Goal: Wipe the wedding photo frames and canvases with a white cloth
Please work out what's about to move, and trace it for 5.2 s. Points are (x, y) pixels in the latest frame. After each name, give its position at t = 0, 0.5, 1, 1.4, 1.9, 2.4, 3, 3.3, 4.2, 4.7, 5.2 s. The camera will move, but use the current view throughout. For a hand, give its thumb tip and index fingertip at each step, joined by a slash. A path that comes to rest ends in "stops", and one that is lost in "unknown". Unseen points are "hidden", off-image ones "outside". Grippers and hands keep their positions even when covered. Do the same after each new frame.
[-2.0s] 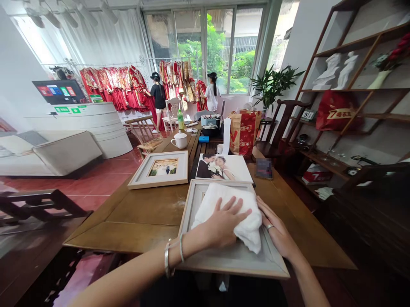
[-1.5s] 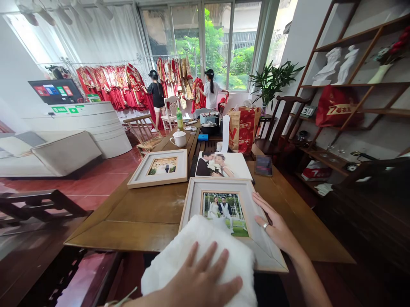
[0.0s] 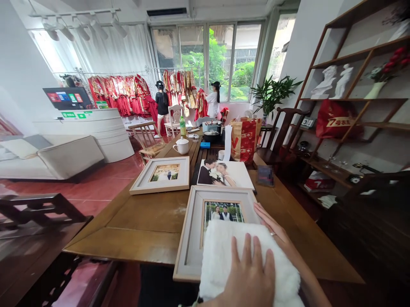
white cloth: (249, 264) (224, 215) (206, 236) (200, 238) (192, 212) (194, 223) (197, 200) (189, 265) (198, 269) (204, 206) (207, 238)
left hand: (271, 278)/(271, 251) (236, 229)/(242, 205) (213, 251)/(225, 221) (203, 256)/(219, 227) (197, 232)/(207, 203) (198, 243)/(212, 217) (201, 218)/(211, 195) (189, 286)/(213, 254) (191, 296)/(219, 250) (208, 225)/(219, 199) (211, 263)/(223, 224)
right hand: (263, 223)/(254, 206) (258, 225)/(251, 206) (254, 224)/(244, 207) (255, 224)/(245, 209) (257, 224)/(245, 209) (251, 213)/(240, 202) (254, 215)/(241, 203) stops

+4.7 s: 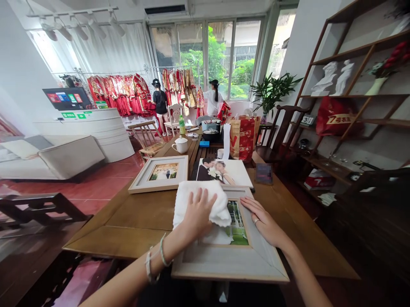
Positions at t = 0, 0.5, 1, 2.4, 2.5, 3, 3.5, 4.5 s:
white cloth: (201, 205) (204, 236) (215, 239) (221, 201) (220, 202) (233, 255) (205, 210) (195, 219)
left hand: (205, 223)/(217, 197) (208, 261)/(220, 222) (222, 261)/(232, 228) (221, 216)/(240, 202) (222, 220)/(240, 205) (252, 286)/(260, 258) (212, 226)/(222, 202) (199, 243)/(208, 211)

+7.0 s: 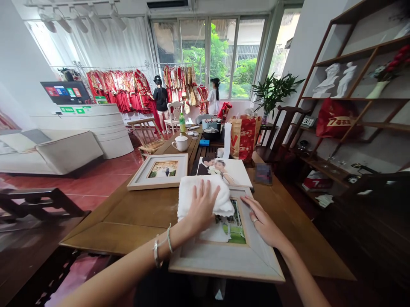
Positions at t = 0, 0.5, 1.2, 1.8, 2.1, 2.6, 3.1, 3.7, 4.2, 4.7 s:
white cloth: (204, 197) (211, 264) (221, 220) (221, 203) (223, 201) (194, 232) (192, 239) (194, 193) (179, 280) (192, 194)
left hand: (207, 214)/(219, 188) (222, 283)/(238, 255) (231, 242)/(238, 213) (232, 215)/(235, 194) (230, 217)/(239, 199) (208, 242)/(216, 221) (196, 264)/(216, 229) (194, 211)/(206, 187) outside/(203, 263) (191, 210)/(204, 188)

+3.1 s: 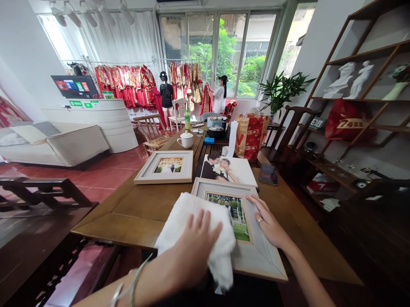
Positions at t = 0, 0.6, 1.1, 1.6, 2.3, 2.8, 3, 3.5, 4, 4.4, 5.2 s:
white cloth: (197, 234) (199, 190) (185, 272) (198, 191) (200, 220) (209, 198) (206, 245) (215, 205) (220, 242) (221, 230) (229, 267)
left hand: (200, 258)/(220, 226) (199, 207)/(211, 184) (175, 298)/(208, 257) (197, 206)/(209, 186) (201, 240)/(216, 213) (212, 214)/(222, 195) (210, 272)/(225, 235) (220, 217)/(232, 196) (231, 268)/(240, 233) (228, 252)/(239, 220) (251, 302)/(259, 270)

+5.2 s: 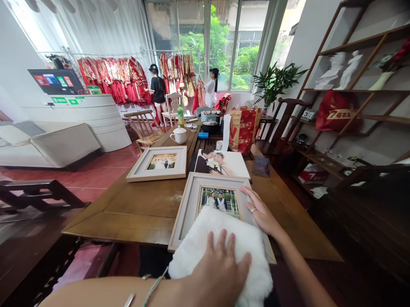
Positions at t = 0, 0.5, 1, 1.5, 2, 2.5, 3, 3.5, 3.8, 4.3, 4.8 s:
white cloth: (222, 256) (205, 194) (183, 253) (191, 193) (189, 235) (219, 184) (222, 182) (227, 257) (225, 237) (193, 253) (185, 218)
left hand: (243, 286)/(250, 256) (212, 209)/(218, 186) (189, 269)/(202, 232) (190, 211)/(204, 191) (187, 261)/(206, 223) (220, 197)/(234, 180) (222, 196)/(240, 186) (225, 296)/(260, 265) (230, 264)/(251, 233) (198, 284)/(222, 247) (179, 249)/(203, 214)

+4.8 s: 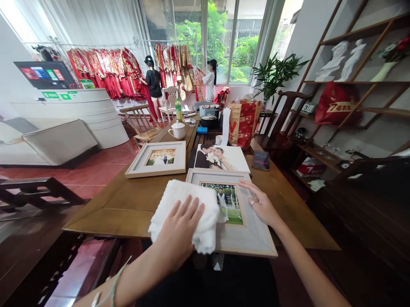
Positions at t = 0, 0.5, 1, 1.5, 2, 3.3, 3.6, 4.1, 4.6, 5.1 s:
white cloth: (186, 213) (187, 227) (187, 250) (196, 189) (188, 246) (201, 247) (198, 193) (193, 251) (230, 235) (216, 189)
left hand: (181, 243)/(204, 208) (183, 254)/(202, 211) (188, 272)/(199, 230) (198, 201)/(209, 178) (184, 272)/(211, 230) (205, 274)/(226, 234) (202, 211)/(212, 186) (198, 277)/(211, 232) (241, 264)/(252, 221) (225, 202)/(231, 182)

